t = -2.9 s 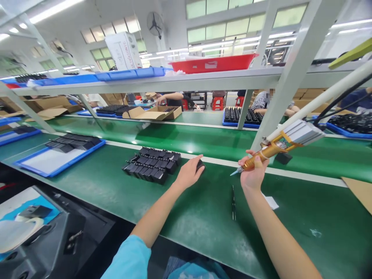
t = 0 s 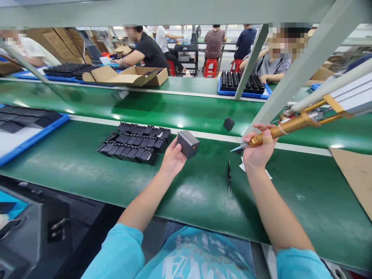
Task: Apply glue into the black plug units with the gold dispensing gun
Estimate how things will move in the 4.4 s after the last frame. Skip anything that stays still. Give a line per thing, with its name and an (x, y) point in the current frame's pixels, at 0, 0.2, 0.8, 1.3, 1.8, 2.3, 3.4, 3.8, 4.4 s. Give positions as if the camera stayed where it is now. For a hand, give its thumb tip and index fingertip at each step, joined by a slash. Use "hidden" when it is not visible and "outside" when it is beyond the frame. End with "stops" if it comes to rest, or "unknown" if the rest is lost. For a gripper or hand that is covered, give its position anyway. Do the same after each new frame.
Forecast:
gold glue dispensing gun: (302, 122) (303, 121) (297, 121) (294, 120) (287, 120) (294, 118) (297, 122) (295, 127) (296, 129)
black plug unit: (188, 144) (188, 144) (160, 157) stops
black plug unit: (229, 123) (229, 123) (229, 123) (229, 123) (224, 124) (226, 165) (215, 164) stops
left hand: (181, 143)/(181, 134) (181, 144)/(180, 136) (163, 157)/(161, 154) (198, 131)/(193, 121) (210, 129)/(206, 120) (207, 162)/(210, 156) (206, 173)/(208, 156) (208, 166)/(208, 154) (209, 168)/(209, 156)
right hand: (268, 131)/(268, 128) (268, 131)/(268, 128) (267, 130)/(268, 128) (263, 131)/(264, 127) (258, 131)/(261, 127) (260, 132)/(262, 127) (260, 133)/(261, 130) (260, 139)/(255, 128) (260, 141)/(251, 138)

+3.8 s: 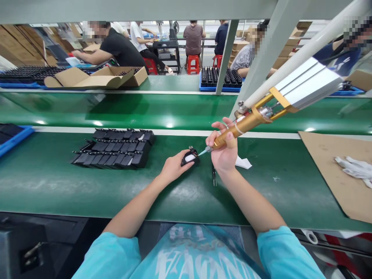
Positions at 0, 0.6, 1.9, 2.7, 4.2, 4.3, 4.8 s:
black plug unit: (189, 158) (188, 159) (195, 163) (187, 159) (189, 158) (186, 162) (179, 161)
left hand: (192, 163)/(191, 151) (191, 165)/(191, 153) (201, 167)/(199, 154) (191, 164)/(191, 153) (194, 160)/(192, 151) (190, 152)/(190, 148) (180, 155)/(188, 146)
right hand: (228, 132)/(225, 122) (227, 133)/(222, 131) (231, 141)/(219, 136) (236, 135)/(229, 121) (233, 130)/(230, 119) stops

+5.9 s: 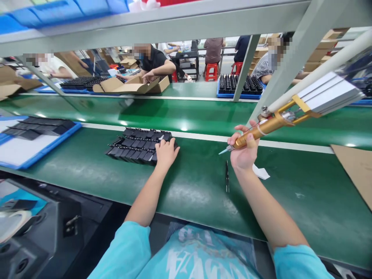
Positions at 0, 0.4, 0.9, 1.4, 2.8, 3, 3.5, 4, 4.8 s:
gold glue dispensing gun: (276, 122) (275, 123) (271, 125) (273, 124) (271, 126) (280, 122) (263, 123) (259, 127) (272, 125)
black plug unit: (173, 146) (163, 161) (105, 160) (94, 156) (103, 160) (104, 161) (114, 161) stops
black plug unit: hidden hidden hidden hidden hidden hidden (265, 149) (232, 153) (202, 157)
left hand: (179, 147)/(175, 140) (170, 162)/(165, 154) (114, 159)/(100, 150) (100, 154)/(84, 148) (110, 161)/(103, 155) (110, 156)/(96, 149) (224, 145)/(220, 144) (219, 146)/(216, 142) (204, 158)/(206, 149)
right hand: (250, 134)/(250, 124) (250, 135)/(251, 124) (249, 136)/(250, 124) (247, 136)/(250, 124) (249, 135)/(250, 124) (250, 133)/(253, 125) (239, 140)/(239, 136) (237, 141)/(237, 136) (243, 136)/(244, 132)

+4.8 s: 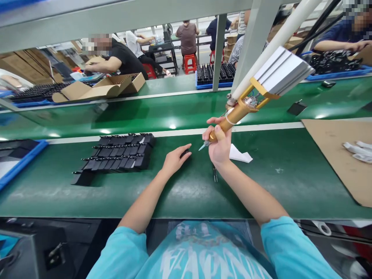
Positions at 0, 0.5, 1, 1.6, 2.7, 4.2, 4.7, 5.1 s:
black plug unit: (185, 153) (186, 157) (189, 158) (188, 154) (195, 157) (188, 153) (188, 155) (189, 156)
left hand: (189, 154)/(190, 145) (189, 157)/(193, 150) (193, 164)/(193, 150) (192, 159)/(190, 148) (199, 162)/(197, 151) (192, 153)/(195, 147) (191, 154)/(194, 148) (193, 155)/(194, 151)
right hand: (216, 126)/(218, 122) (217, 125)/(218, 122) (217, 125)/(219, 122) (217, 128)/(215, 122) (221, 131)/(215, 119) (227, 127)/(217, 118) (225, 126)/(217, 117) (224, 126)/(217, 118)

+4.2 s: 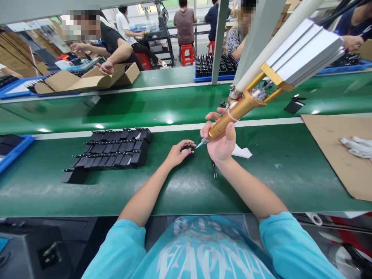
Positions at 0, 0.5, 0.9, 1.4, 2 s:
black plug unit: (187, 149) (187, 151) (188, 152) (190, 152) (174, 148)
left hand: (191, 149)/(195, 143) (190, 150)/(193, 144) (192, 150)/(193, 147) (193, 154)/(194, 145) (169, 139)/(178, 130)
right hand: (231, 122)/(220, 112) (229, 121)/(220, 111) (228, 121)/(219, 112) (229, 120)/(221, 111) (228, 116)/(227, 113)

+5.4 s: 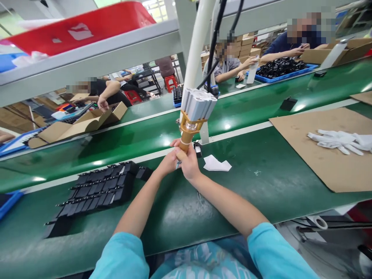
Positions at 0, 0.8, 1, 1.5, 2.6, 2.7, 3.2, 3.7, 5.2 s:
gold glue dispensing gun: (189, 128) (198, 126) (196, 127) (196, 127) (191, 130) (191, 131) (188, 133) (190, 131) (192, 130)
black plug unit: (198, 150) (149, 178) (150, 179) (149, 177) (144, 178) (146, 180) (144, 182) (148, 180) hidden
right hand: (175, 148)/(176, 146) (181, 143)/(181, 142) (181, 143)/(181, 143) (179, 145)/(184, 137) (177, 150)/(178, 140) (176, 151)/(178, 141) (173, 155)/(173, 150) (184, 148)/(178, 140) (183, 146)/(180, 138)

